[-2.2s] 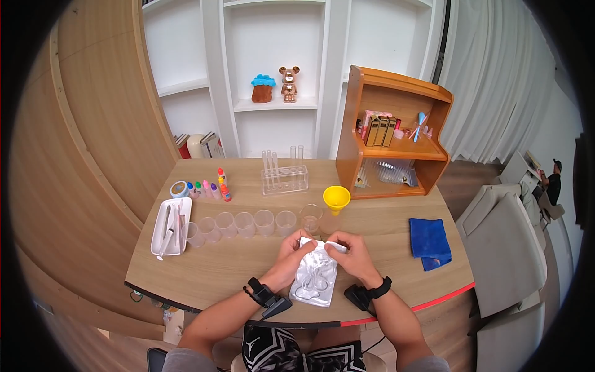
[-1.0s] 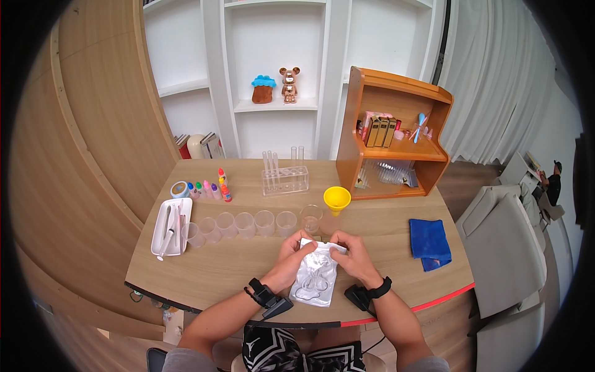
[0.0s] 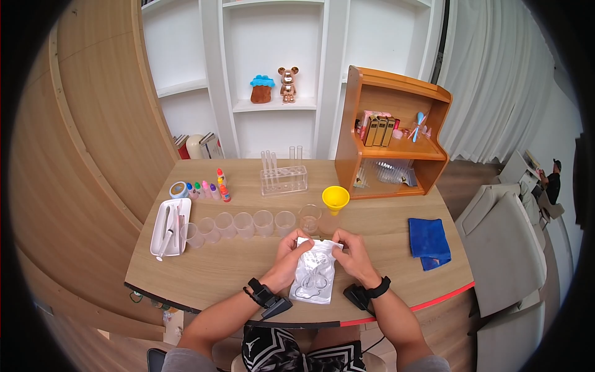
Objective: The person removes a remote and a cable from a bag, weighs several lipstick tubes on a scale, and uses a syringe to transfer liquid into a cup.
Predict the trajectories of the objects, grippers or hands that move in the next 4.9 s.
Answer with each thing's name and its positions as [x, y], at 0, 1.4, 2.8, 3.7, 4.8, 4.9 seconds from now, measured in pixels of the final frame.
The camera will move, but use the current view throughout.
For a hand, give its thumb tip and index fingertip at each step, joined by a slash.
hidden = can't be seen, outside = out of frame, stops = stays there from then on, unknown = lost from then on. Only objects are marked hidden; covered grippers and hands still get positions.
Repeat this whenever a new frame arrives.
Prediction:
silver foil zip bag: [315, 272] [314, 268] [324, 260] [412, 171] [392, 172] [392, 172]
right hand: [333, 248]/[336, 247] [337, 244]/[340, 245] [344, 241]/[345, 247] [429, 175]/[424, 174] [412, 188]/[406, 179] [416, 187]/[410, 179]

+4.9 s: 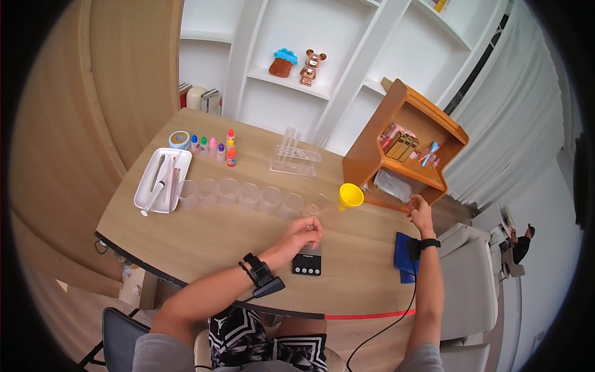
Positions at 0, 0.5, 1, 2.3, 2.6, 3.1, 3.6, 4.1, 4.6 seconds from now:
clear plastic syringe: [153, 196] [153, 196] [153, 196] [154, 193] [135, 169] [192, 105] [371, 152] [356, 187] [356, 187]
left hand: [320, 235]/[319, 235] [320, 233]/[318, 236] [320, 234]/[319, 235] [152, 211]/[145, 193] [130, 176]/[125, 166] [182, 83]/[177, 81] [385, 144]/[381, 134] [366, 188]/[365, 172] [365, 191]/[364, 177]
right hand: [412, 207]/[410, 198] [424, 211]/[429, 202] [366, 218]/[362, 217] [364, 221]/[360, 222] [363, 220]/[360, 222] [364, 221]/[360, 222] [363, 224]/[359, 222] [361, 222]/[357, 223] [392, 181]/[392, 174]

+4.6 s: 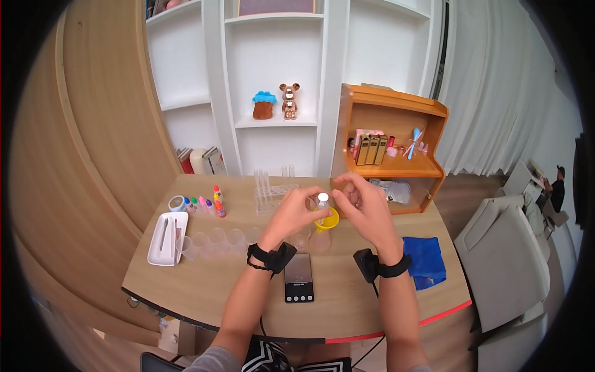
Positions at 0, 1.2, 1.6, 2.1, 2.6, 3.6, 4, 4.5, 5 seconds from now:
clear plastic syringe: [323, 208] [326, 202] [328, 200] [334, 203] [340, 206] [345, 208] [345, 208] [385, 195] [301, 208]
left hand: [328, 210]/[325, 197] [332, 211]/[331, 199] [333, 207]/[329, 199] [335, 213]/[334, 203] [338, 217]/[341, 204] [349, 215]/[343, 191] [344, 216]/[344, 185] [304, 192]/[304, 177] [279, 196]/[279, 190]
right hand: [337, 194]/[340, 186] [326, 200]/[336, 194] [331, 193]/[340, 189] [347, 182]/[355, 181] [370, 180]/[378, 175] [396, 191]/[357, 193] [398, 186]/[349, 191] [482, 189]/[409, 175] [370, 172]/[313, 189]

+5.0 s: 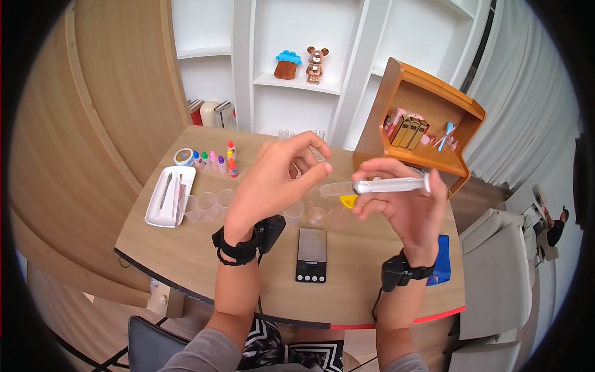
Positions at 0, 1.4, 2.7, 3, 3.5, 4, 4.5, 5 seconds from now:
clear plastic syringe: [355, 188] [339, 186] [327, 195] [343, 187] [411, 179] [374, 183] [372, 186] [377, 184]
left hand: [323, 167]/[323, 159] [344, 177]/[331, 163] [341, 174]/[330, 162] [337, 172]/[327, 161] [354, 177]/[352, 163] [369, 190]/[367, 180] stops
right hand: [442, 164]/[365, 165] [362, 162]/[330, 171] [340, 175]/[336, 178] [366, 172]/[357, 170] [446, 167]/[437, 163] [378, 175]/[379, 170] [375, 178]/[383, 177] [394, 167]/[398, 168]

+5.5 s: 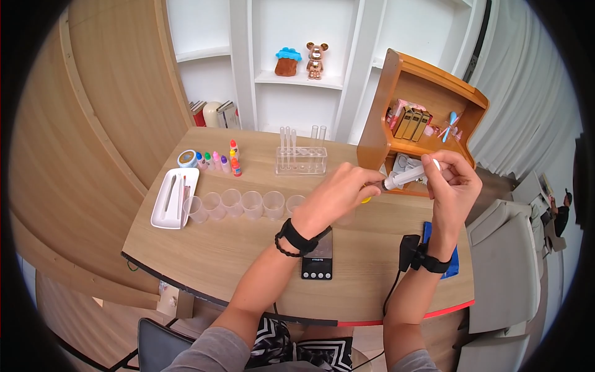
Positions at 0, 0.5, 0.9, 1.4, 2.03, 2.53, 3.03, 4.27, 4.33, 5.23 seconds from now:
clear plastic syringe: [387, 184] [393, 186] [392, 183] [401, 187] [352, 181] [309, 186] [310, 187] [309, 186] [310, 183] [390, 174]
left hand: [376, 191]/[379, 182] [377, 195]/[378, 186] [379, 193]/[389, 160] [372, 180]/[379, 149] [252, 174]/[254, 177] [240, 178]/[245, 183] [247, 182]/[252, 186] unknown
right hand: [425, 156]/[430, 156] [438, 160]/[439, 160] [448, 156]/[405, 160] [468, 167]/[408, 165] [454, 158]/[369, 157] [377, 144]/[318, 161] [369, 146]/[326, 156] [334, 168]/[321, 160] [334, 169]/[322, 160] [401, 156]/[397, 149]

